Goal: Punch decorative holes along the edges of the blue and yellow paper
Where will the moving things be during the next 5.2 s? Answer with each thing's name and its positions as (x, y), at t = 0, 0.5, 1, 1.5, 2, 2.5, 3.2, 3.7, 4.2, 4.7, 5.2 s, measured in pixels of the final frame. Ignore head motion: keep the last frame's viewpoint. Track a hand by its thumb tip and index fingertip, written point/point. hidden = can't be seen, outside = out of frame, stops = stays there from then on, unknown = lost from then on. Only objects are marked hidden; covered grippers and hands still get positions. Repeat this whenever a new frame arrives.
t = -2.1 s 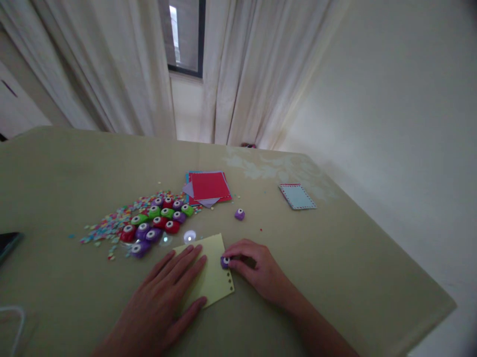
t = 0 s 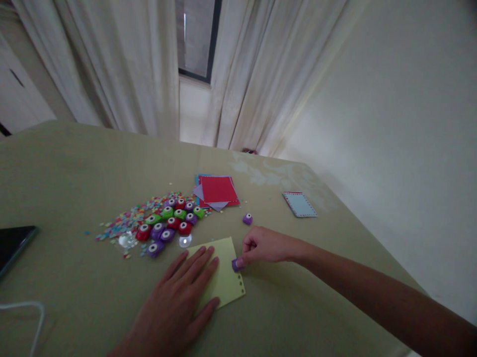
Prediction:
yellow paper sheet: (215, 274) (215, 274) (215, 274) (215, 274) (215, 274) (215, 274) (209, 253) (215, 256) (217, 255) (220, 254) (212, 264)
purple craft punch: (237, 265) (237, 265) (237, 265) (237, 266) (236, 265) (251, 223) stops
purple craft punch: (156, 248) (156, 248) (156, 248) (156, 248) (156, 248) (156, 248) (156, 248) (158, 242) (177, 243) (229, 323) (244, 255)
left hand: (213, 294)/(221, 260) (213, 294)/(221, 260) (212, 294)/(221, 260) (213, 294)/(221, 259) (213, 294)/(221, 259) (211, 296)/(220, 261) (158, 243)/(160, 225) (160, 243)/(166, 225) (181, 251)/(181, 237) (231, 355)/(242, 349) (207, 301)/(217, 281)
right hand: (235, 269)/(248, 264) (235, 269)/(249, 264) (235, 268)/(249, 263) (235, 268)/(252, 266) (234, 269)/(248, 267) (249, 222)/(255, 231) (229, 260)/(235, 261) (229, 271)/(239, 270) (231, 265)/(241, 267) outside/(218, 329) (241, 262)/(238, 253)

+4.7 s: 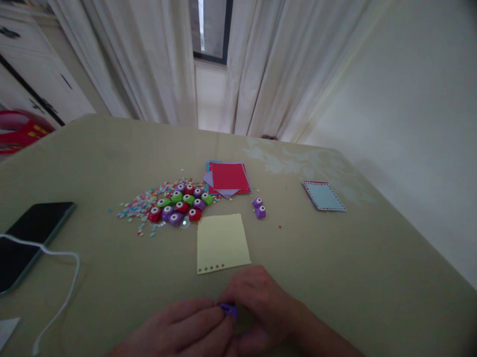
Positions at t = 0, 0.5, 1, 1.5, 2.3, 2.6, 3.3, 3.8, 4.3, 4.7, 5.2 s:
yellow paper sheet: (222, 242) (215, 251) (219, 270) (219, 265) (219, 264) (218, 264) (221, 262) stops
purple craft punch: (229, 311) (250, 246) (250, 247) (249, 251) (246, 247) (244, 250) (241, 249) (241, 250) (241, 250) (241, 248) (260, 220)
left hand: (221, 349)/(237, 342) (210, 285)/(221, 267) (211, 283)/(224, 258) (213, 281)/(224, 253) (212, 277)/(225, 247) (213, 279)/(225, 249) (215, 278)/(227, 248) (214, 278)/(226, 246) (215, 278)/(227, 248) (214, 277)/(226, 248) (210, 272)/(221, 247)
right hand: (218, 352)/(218, 315) (245, 253)/(243, 243) (248, 249)/(242, 240) (247, 242)/(243, 250) (242, 248)/(240, 243) (240, 249)/(241, 246) (238, 248)/(238, 246) (238, 248)/(242, 246) (237, 249)/(250, 245) (235, 252)/(253, 248) (262, 221)/(265, 222)

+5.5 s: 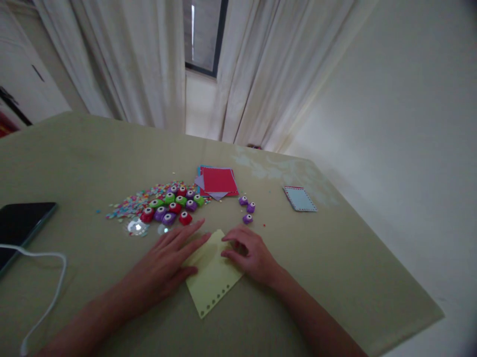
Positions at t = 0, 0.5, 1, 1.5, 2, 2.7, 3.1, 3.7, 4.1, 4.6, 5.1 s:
yellow paper sheet: (211, 270) (210, 262) (211, 250) (210, 252) (209, 255) (210, 255) (210, 254) (208, 257) stops
red craft punch: (185, 218) (182, 222) (192, 241) (233, 241) (248, 230) (236, 241) (235, 241) (234, 242) (231, 242) stops
left hand: (189, 255)/(209, 237) (182, 228)/(187, 215) (190, 245)/(194, 235) (193, 255)/(205, 233) (201, 279)/(209, 252) (203, 279)/(216, 243) (204, 277)/(214, 242) (203, 276)/(212, 241) (203, 276)/(212, 241) (203, 280)/(214, 245) (202, 276)/(215, 242)
right hand: (221, 252)/(222, 244) (219, 253)/(214, 251) (225, 255)/(222, 242) (229, 247)/(227, 234) (248, 231)/(242, 226) (238, 245)/(232, 239) (236, 243)/(231, 238) (234, 245)/(230, 239) (232, 246)/(229, 239) (231, 244)/(228, 237) (231, 241)/(228, 235)

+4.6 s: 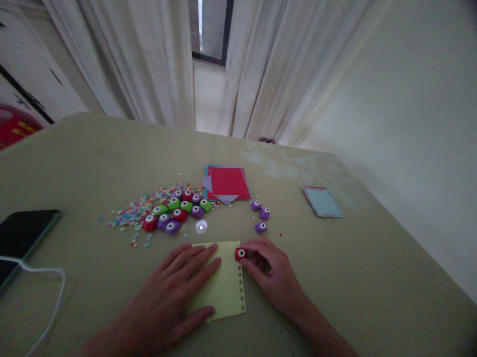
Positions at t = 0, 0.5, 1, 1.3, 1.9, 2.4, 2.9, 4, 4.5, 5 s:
red craft punch: (241, 254) (240, 252) (241, 256) (241, 257) (241, 256) (241, 258) (240, 259) (239, 256) (238, 257) (259, 238)
left hand: (210, 301)/(222, 261) (209, 297)/(223, 258) (209, 296)/(221, 256) (209, 296)/(222, 257) (210, 295)/(222, 257) (210, 293)/(224, 256) stops
right hand: (242, 260)/(238, 251) (242, 257)/(238, 249) (243, 256)/(237, 253) (243, 256)/(237, 253) (248, 251)/(244, 244) (236, 254)/(243, 251) (234, 257)/(242, 254) (232, 257)/(262, 262) (232, 256)/(264, 262) (257, 240)/(257, 247)

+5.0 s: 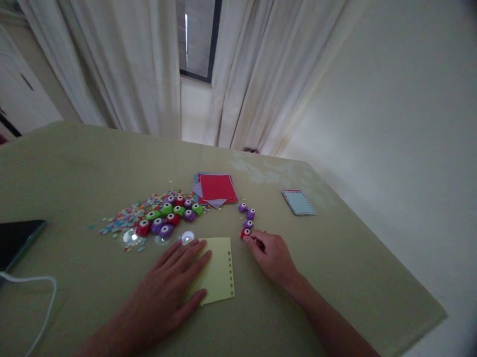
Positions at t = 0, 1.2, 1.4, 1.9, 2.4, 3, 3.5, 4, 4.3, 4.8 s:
yellow paper sheet: (208, 270) (197, 277) (197, 278) (199, 277) (207, 266) (211, 267) (212, 260) (213, 259) (214, 261) (216, 266)
red craft punch: (246, 234) (242, 212) stops
purple craft punch: (167, 231) (169, 238) (178, 244) (223, 273) (242, 249) (239, 244) (239, 243) (239, 241) (238, 243) (237, 247)
left hand: (202, 286)/(213, 253) (169, 244)/(179, 222) (174, 249)/(180, 234) (200, 283)/(213, 269) (196, 287)/(206, 253) (198, 285)/(210, 253) (198, 280)/(208, 252) (198, 280)/(209, 253) (199, 281)/(210, 253) (199, 291)/(215, 254)
right hand: (244, 236)/(244, 243) (228, 264)/(223, 256) (229, 264)/(224, 256) (222, 281)/(218, 265) (241, 247)/(236, 246) (239, 240)/(236, 241) (243, 236)/(240, 242) (238, 239)/(237, 240) (236, 244)/(236, 240) (236, 244)/(234, 243)

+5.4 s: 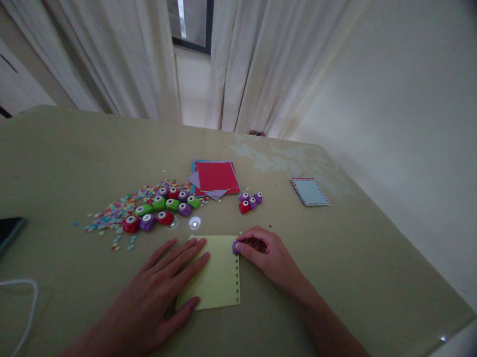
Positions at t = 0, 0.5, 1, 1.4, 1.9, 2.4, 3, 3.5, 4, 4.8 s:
purple craft punch: (237, 247) (237, 247) (237, 248) (249, 218) (254, 216) stops
purple craft punch: (147, 222) (147, 222) (147, 222) (147, 222) (150, 226) (153, 231) (230, 277) (243, 257) (252, 251) (246, 247)
left hand: (195, 291)/(212, 255) (195, 291)/(212, 254) (196, 290)/(212, 256) (191, 296)/(208, 260) (150, 235)/(162, 215) (143, 249)/(161, 220) (195, 289)/(206, 253) (196, 293)/(203, 248) (195, 284)/(201, 247) (195, 284)/(202, 251)
right hand: (236, 245)/(236, 244) (234, 246)/(246, 243) (227, 251)/(253, 244) (249, 217)/(255, 229) (251, 232)/(255, 242) (244, 248)/(246, 258) (226, 298)/(219, 270) (238, 274)/(239, 253) (246, 256)/(240, 241) (244, 249)/(242, 242)

